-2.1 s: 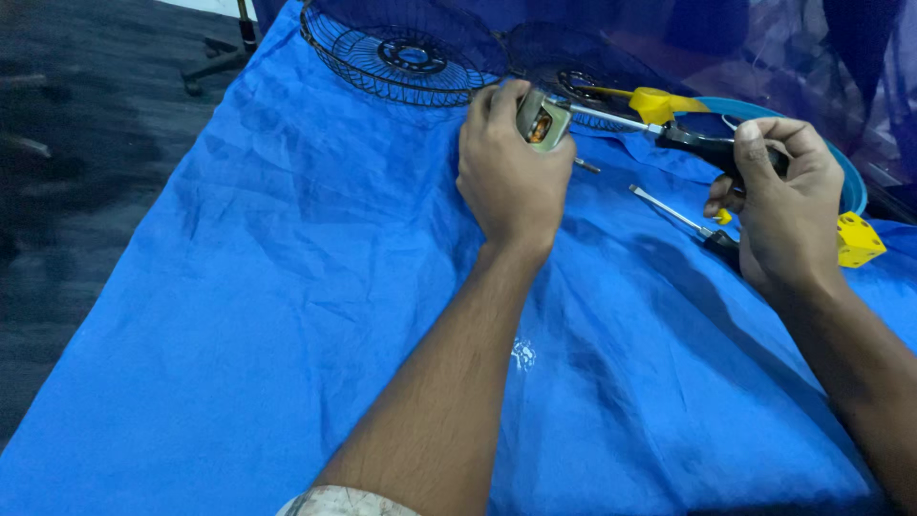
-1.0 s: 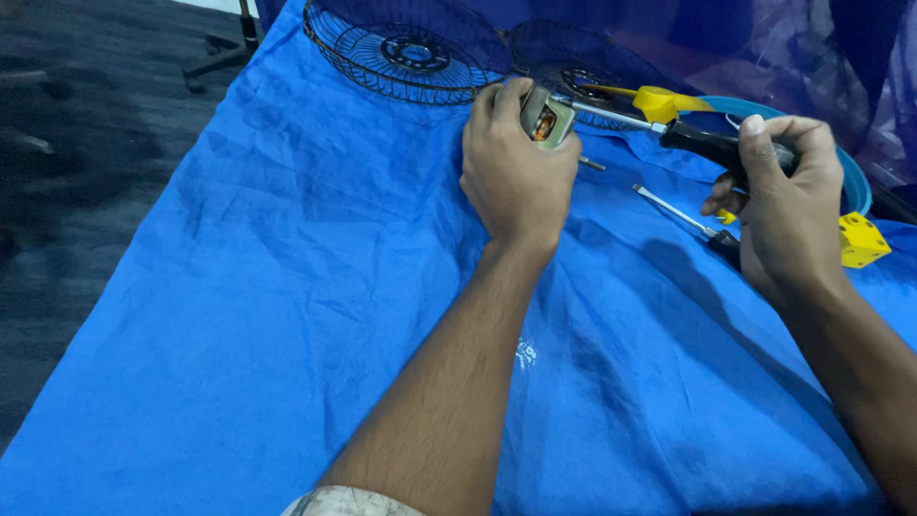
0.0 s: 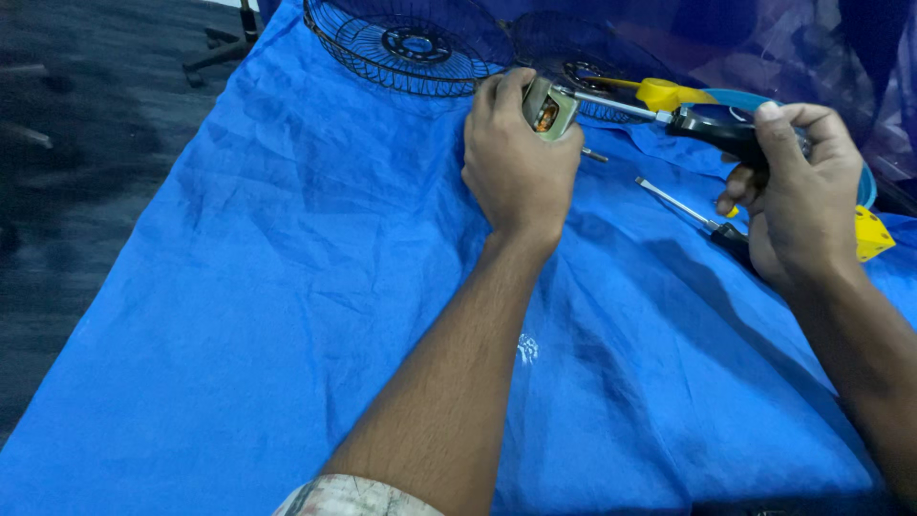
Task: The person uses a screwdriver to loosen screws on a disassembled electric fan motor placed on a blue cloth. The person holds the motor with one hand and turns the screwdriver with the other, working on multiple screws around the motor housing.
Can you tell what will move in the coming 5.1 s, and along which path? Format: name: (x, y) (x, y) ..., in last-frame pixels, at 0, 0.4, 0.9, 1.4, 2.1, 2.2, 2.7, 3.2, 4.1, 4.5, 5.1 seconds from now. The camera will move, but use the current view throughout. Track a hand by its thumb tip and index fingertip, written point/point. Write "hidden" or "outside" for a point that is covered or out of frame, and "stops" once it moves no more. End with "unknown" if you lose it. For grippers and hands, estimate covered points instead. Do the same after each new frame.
right hand: (769, 112)/(767, 115) (768, 100)/(751, 119) (785, 130)/(772, 122) (772, 116)/(783, 116) (747, 143)/(746, 132) (754, 128)/(755, 128) (783, 112)/(747, 133) (772, 141)/(765, 131) (753, 127)/(752, 127) (760, 117)/(738, 131) (751, 140)/(789, 98)

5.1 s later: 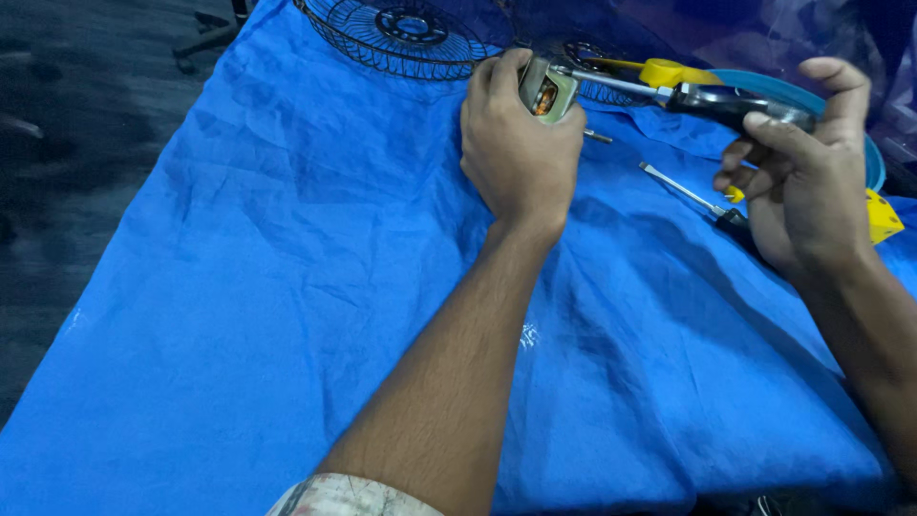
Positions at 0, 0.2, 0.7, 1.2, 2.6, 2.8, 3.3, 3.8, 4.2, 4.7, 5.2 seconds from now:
black-handled screwdriver: (682, 97) (678, 108) (683, 97) (684, 110) (688, 112) (687, 105) (690, 105) (688, 107) (689, 110) (692, 101) (702, 97)
right hand: (764, 120)/(806, 74) (793, 91)/(750, 112) (773, 110)/(789, 93) (783, 106)/(759, 109) (785, 105)/(772, 102) (788, 104)/(790, 89) (780, 113)/(782, 106) (791, 111)/(770, 114) (795, 105)/(766, 106) (787, 128)/(801, 91) (802, 121)/(815, 89)

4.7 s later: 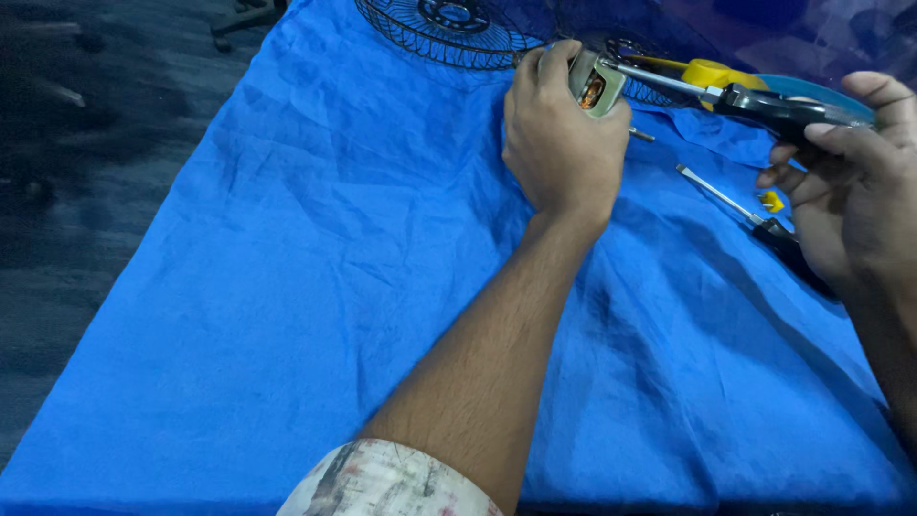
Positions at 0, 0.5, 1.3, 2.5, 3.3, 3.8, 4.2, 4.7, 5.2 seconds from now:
left hand: (606, 92)/(572, 44) (612, 96)/(578, 44) (613, 95)/(579, 44) (604, 89)/(570, 44) (613, 85)/(573, 37) (611, 103)/(583, 46) (612, 100)/(579, 9) (618, 98)/outside (612, 85)/(574, 27)
right hand: (829, 129)/(847, 92) (846, 123)/(862, 91) (846, 116)/(824, 119) (810, 120)/(833, 85) (803, 128)/(839, 93) (826, 108)/(813, 114) (796, 132)/(817, 106) (791, 123)/(814, 102) (822, 115)/(859, 90)

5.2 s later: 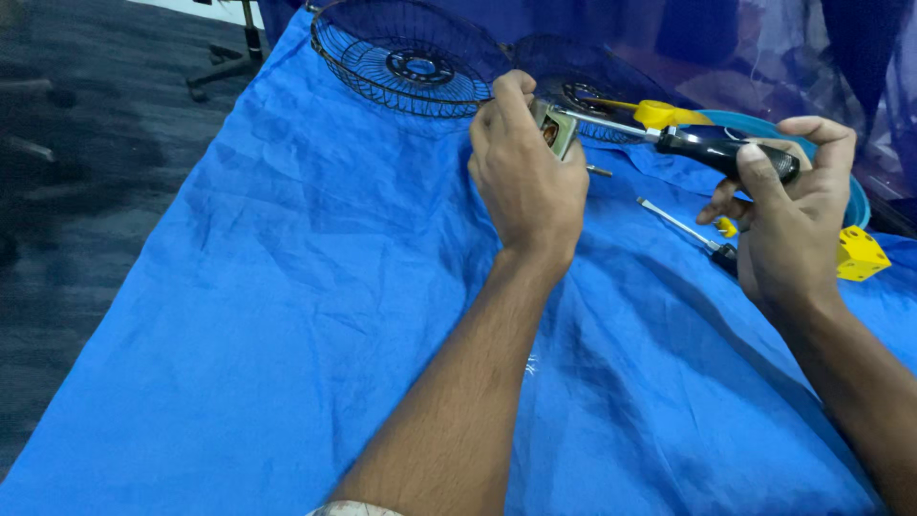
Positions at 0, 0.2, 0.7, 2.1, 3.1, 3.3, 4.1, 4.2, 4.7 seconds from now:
black-handled screwdriver: (671, 140) (666, 147) (673, 141) (670, 143) (672, 152) (677, 150) (666, 167) (668, 163) (670, 155)
left hand: (567, 132)/(527, 84) (566, 131)/(531, 91) (567, 135)/(534, 97) (571, 145)/(540, 109) (570, 144)/(546, 110) (572, 144)/(553, 111) (570, 143)/(550, 115) stops
right hand: (754, 156)/(784, 134) (743, 152)/(754, 142) (759, 152)/(777, 134) (726, 181)/(758, 138) (734, 161)/(750, 129) (716, 185)/(742, 141) (747, 164)/(708, 185) (737, 161)/(708, 163) (757, 141)/(714, 178)

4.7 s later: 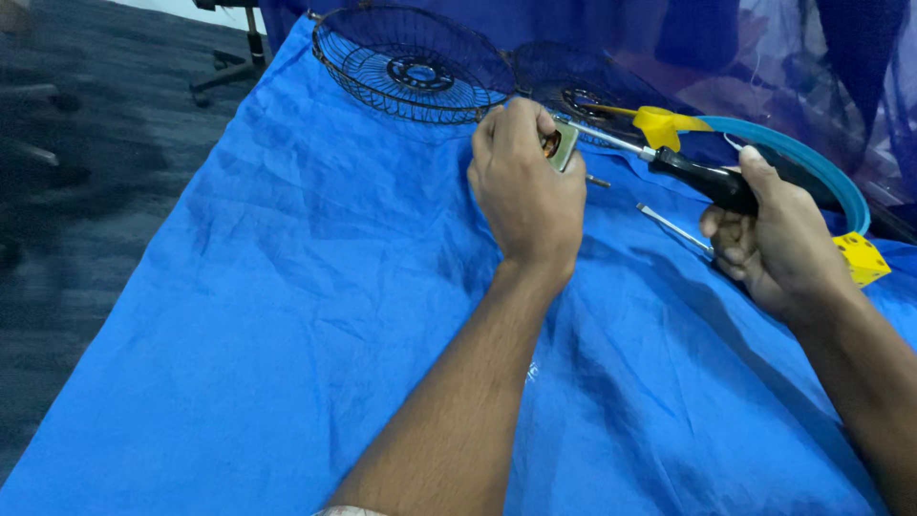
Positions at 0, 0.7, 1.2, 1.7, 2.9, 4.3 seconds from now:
left hand: (565, 145)/(543, 124) (570, 152)/(553, 127) (569, 151)/(551, 128) (568, 151)/(555, 129) (570, 154)/(556, 131) (580, 156)/(541, 84)
right hand: (749, 147)/(708, 183) (721, 182)/(701, 207) (743, 150)/(703, 181) (732, 164)/(707, 181) (719, 165)/(700, 190) (718, 176)/(717, 167)

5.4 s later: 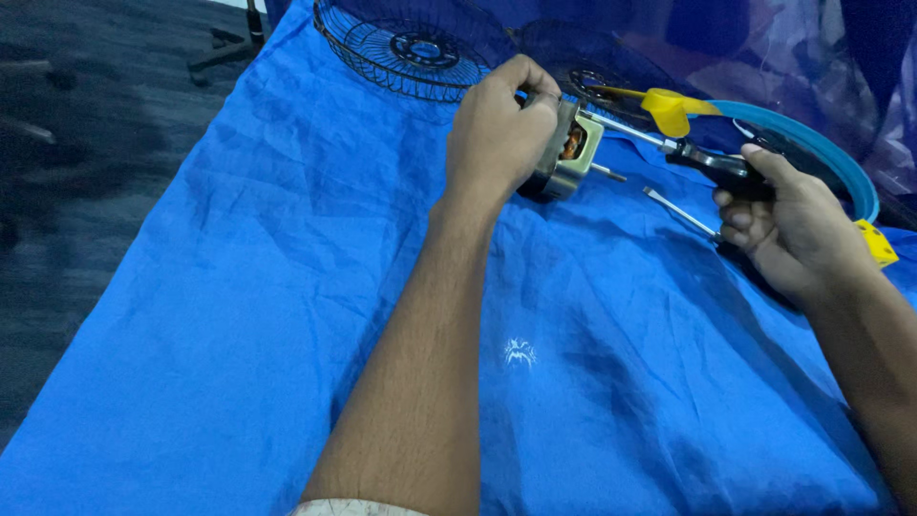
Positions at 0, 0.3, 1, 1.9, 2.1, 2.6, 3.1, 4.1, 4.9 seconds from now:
black-handled screwdriver: (686, 153) (684, 151) (687, 148) (691, 135) (692, 139) (688, 147) (688, 128) (690, 136) (679, 136)
left hand: (547, 92)/(550, 94) (548, 94)/(547, 94) (547, 101)/(547, 97) (549, 106)/(551, 102) (552, 108)/(552, 103) (549, 114)/(552, 107) (539, 104)/(541, 98) (546, 111)/(549, 108) (535, 111)/(537, 111)
right hand: (750, 148)/(734, 169) (747, 162)/(746, 149) (765, 147)/(761, 153) (786, 137)/(790, 125) (788, 152)/(771, 153) (798, 130)/(758, 146) (796, 137)/(792, 129) (815, 135)/(787, 134) (786, 148)/(772, 139)

